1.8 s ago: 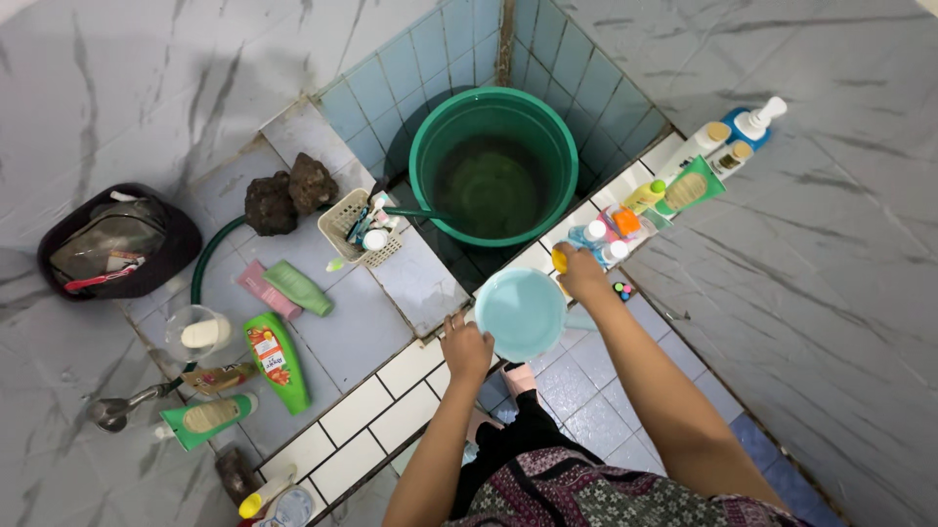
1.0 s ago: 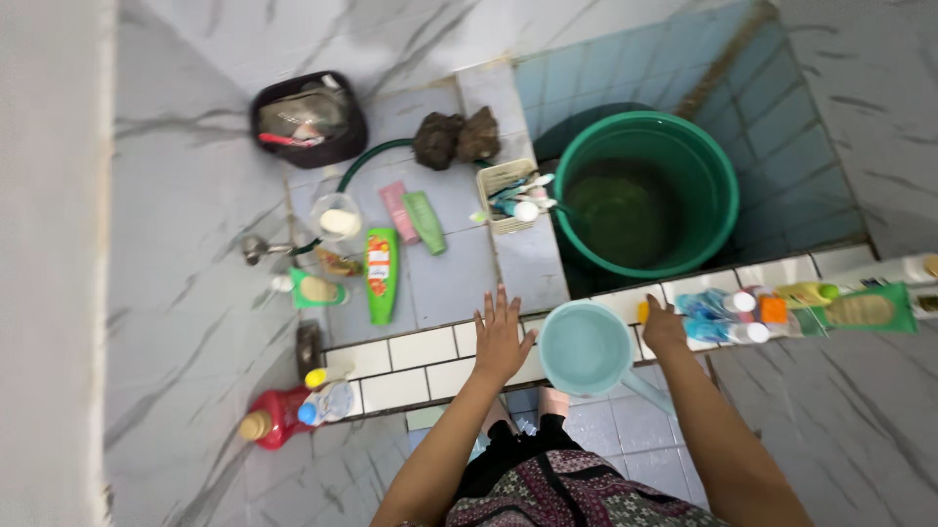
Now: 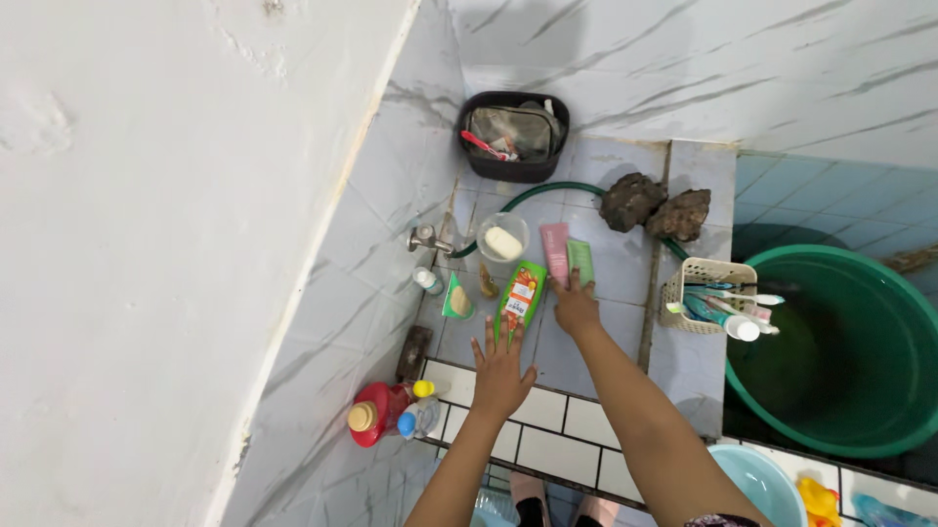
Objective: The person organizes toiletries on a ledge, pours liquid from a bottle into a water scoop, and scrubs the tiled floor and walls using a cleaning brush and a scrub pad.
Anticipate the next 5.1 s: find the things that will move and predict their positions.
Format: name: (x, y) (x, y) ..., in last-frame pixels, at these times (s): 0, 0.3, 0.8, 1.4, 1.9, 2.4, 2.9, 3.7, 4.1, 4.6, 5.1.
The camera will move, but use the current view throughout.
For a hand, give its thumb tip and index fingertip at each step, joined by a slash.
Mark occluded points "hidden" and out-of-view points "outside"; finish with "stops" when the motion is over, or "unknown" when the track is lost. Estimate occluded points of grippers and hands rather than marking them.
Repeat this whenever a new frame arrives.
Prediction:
pink tube: (555, 252) (564, 290) (575, 323) (833, 417) outside outside outside outside outside outside outside
small light green tube: (580, 261) (596, 306) (621, 339) outside outside outside outside outside outside outside hidden
left hand: (534, 368)/(516, 320) (543, 375)/(534, 327) (574, 368)/(553, 342) (844, 459)/(838, 440) outside outside outside outside (896, 460)/(923, 426) (792, 421)/(807, 380) (551, 377)/(541, 344)
right hand: (559, 308)/(551, 278) (561, 334)/(570, 316) (583, 363)/(600, 356) outside outside outside outside outside outside outside (712, 374)/(723, 339)

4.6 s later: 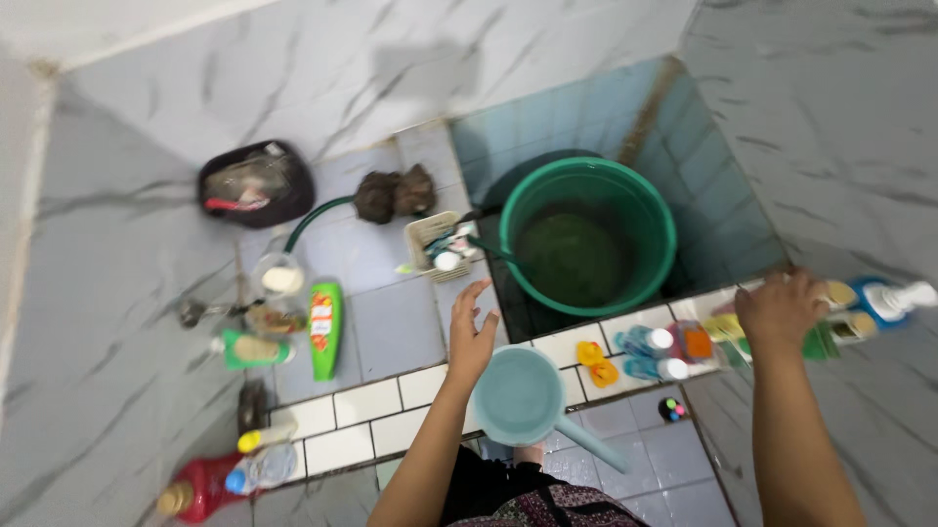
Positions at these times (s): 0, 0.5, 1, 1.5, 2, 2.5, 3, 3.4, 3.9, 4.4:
pink tube: (733, 298) (724, 296) (724, 296) (724, 296) (724, 296) (724, 296) (724, 296) (716, 299) (713, 299) (725, 300)
bright green shampoo bottle: (324, 329) (324, 329) (309, 330) (362, 332) (478, 322) (801, 262) (767, 264) (758, 266) (769, 267) (780, 270)
left hand: (494, 313)/(487, 280) (334, 377)/(314, 354) (284, 470)/(267, 451) (308, 445)/(299, 423) (428, 351)/(428, 327) (515, 342)/(523, 315) (672, 305)/(683, 281) (703, 303)/(715, 283) (713, 306)/(725, 287) (721, 305)/(734, 285)
right hand: (742, 292)/(771, 281) (458, 307)/(453, 277) (328, 369)/(304, 362) (361, 368)/(345, 362) (483, 325)/(509, 297) (805, 266)/(863, 260) (750, 272)/(789, 246) (743, 283)/(780, 246) stops

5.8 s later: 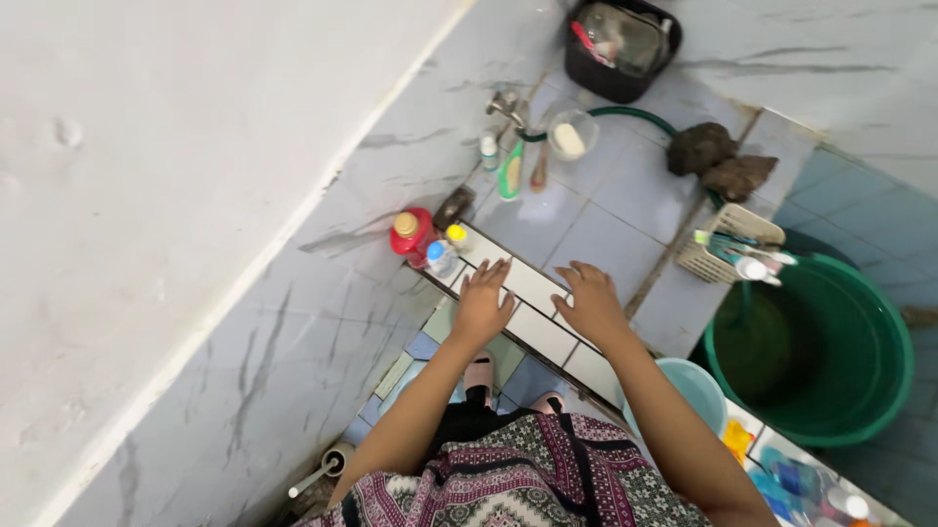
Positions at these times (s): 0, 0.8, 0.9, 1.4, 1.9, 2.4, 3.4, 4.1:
red bottle with tan cap: (413, 234) (437, 229) (441, 230) (471, 233) (575, 257) (605, 260) (594, 266) (594, 266)
clear bottle with blue cap: (441, 258) (458, 260) (463, 265) (508, 270) (617, 297) (737, 355) (808, 413) (801, 426)
slim bottle with yellow cap: (459, 237) (470, 240) hidden hidden hidden hidden (778, 466) (762, 456)
left hand: (510, 295)/(507, 262) (436, 244)/(422, 210) (439, 243)/(428, 211) (473, 241)/(469, 215) (581, 266)/(586, 243) (631, 288)/(647, 247) (833, 437)/(842, 410) (812, 433)/(830, 417)
right hand: (554, 299)/(559, 268) (454, 272)/(453, 240) (462, 276)/(456, 243) (504, 276)/(514, 257) (613, 296)/(635, 291) (745, 361)/(772, 363) (786, 474)/(805, 463) (760, 463)/(779, 454)

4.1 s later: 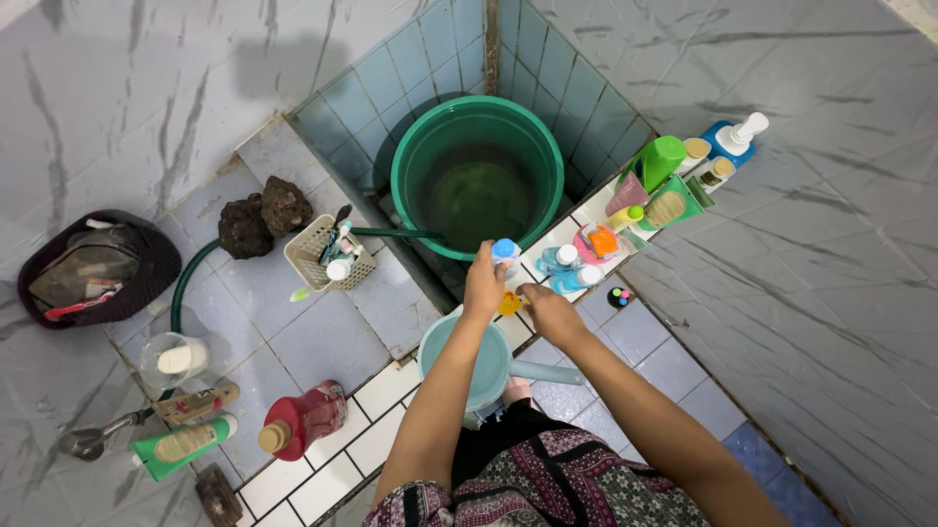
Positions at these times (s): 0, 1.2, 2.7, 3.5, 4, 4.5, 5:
clear bottle with blue cap: (506, 258) (511, 275) (477, 292) stops
slim bottle with yellow cap: (525, 299) (543, 280) stops
large green tube with white cap: (183, 445) (183, 445) (192, 433) (297, 356) (399, 278) (385, 291) (388, 282)
tan tube with red end: (196, 403) (196, 403) (196, 403) (196, 403) (196, 403) (196, 403) (215, 388)
left hand: (506, 262)/(495, 243) (510, 290)/(502, 247) (238, 511)/(197, 508) (244, 426)/(208, 416) (270, 399)/(235, 381) (223, 466)/(185, 452) (204, 509)/(166, 505)
right hand: (525, 310)/(520, 293) (542, 286)/(544, 268) (198, 460)/(169, 450) (300, 355)/(298, 348) (404, 276)/(404, 275) (368, 286)/(372, 266) (232, 393)/(217, 392)

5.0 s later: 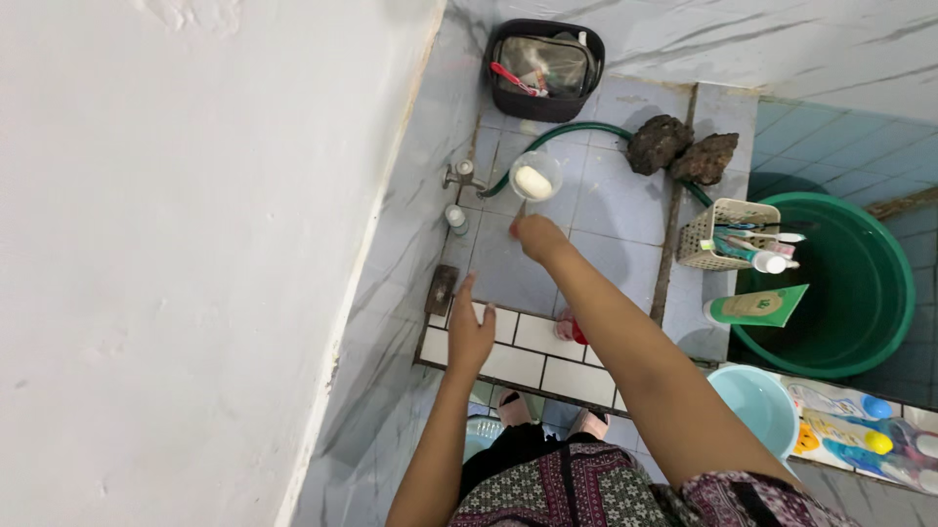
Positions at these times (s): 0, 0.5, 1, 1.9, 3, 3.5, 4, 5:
tan tube with red end: (517, 222) (685, 288) (727, 337) (719, 332) stops
clear plastic container with soap bar: (535, 177) (535, 177) (535, 177) (535, 177) (547, 208) (694, 134) (848, 83) (747, 123)
left hand: (489, 307)/(471, 274) (570, 306)/(564, 270) (677, 351)/(690, 318) (498, 302)/(488, 275) (513, 315)/(506, 290) (580, 276)/(576, 249) (702, 182)/(707, 149) (718, 179)/(731, 140)
right hand: (523, 239)/(513, 226) (704, 312)/(701, 295) (740, 368)/(734, 353) (539, 241)/(566, 186) (532, 243)/(559, 201) (647, 181)/(678, 140) (781, 140)/(808, 91) (722, 170)/(740, 130)

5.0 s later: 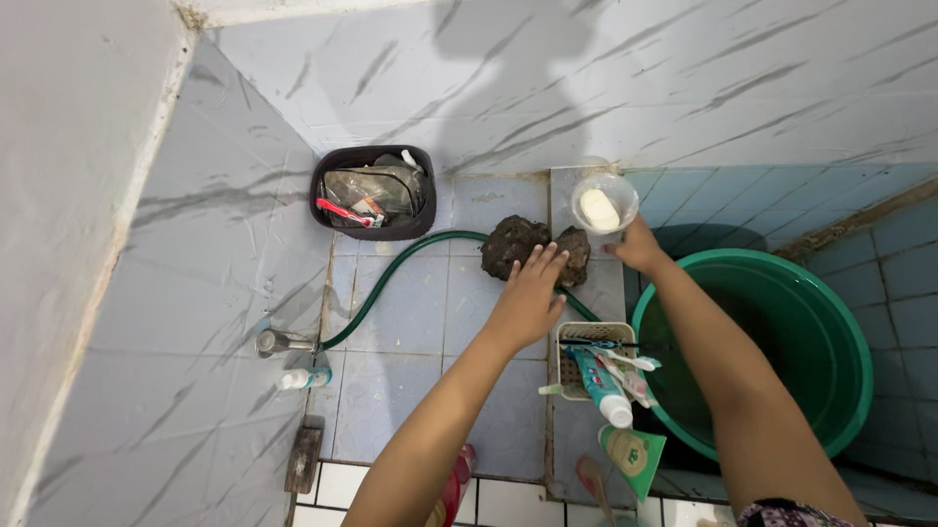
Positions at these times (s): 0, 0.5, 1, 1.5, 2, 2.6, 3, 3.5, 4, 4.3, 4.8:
small white and teal bottle: (305, 378) (305, 378) (305, 378) (324, 402) (315, 520) outside (702, 487) (647, 436) (644, 416) (631, 397) (625, 397)
wooden scrub brush: (303, 458) (303, 458) (303, 458) (303, 458) (328, 459) outside outside outside (572, 469) (581, 450) (596, 458)
left hand: (560, 299)/(563, 252) (434, 400)/(408, 350) outside/(295, 490) outside/(328, 516) (333, 452)/(328, 445) outside/(377, 520) outside outside/(549, 511) (567, 475)/(553, 438) (571, 456)/(568, 421) (579, 473)/(574, 431)
right hand: (602, 251)/(610, 205) (593, 314)/(592, 283) (333, 475)/(311, 433) (336, 425)/(315, 414) outside/(335, 511) outside (722, 499)/(727, 476) (668, 449)/(668, 423) (672, 431)/(662, 403) (663, 425)/(651, 381) (656, 428)/(662, 385)

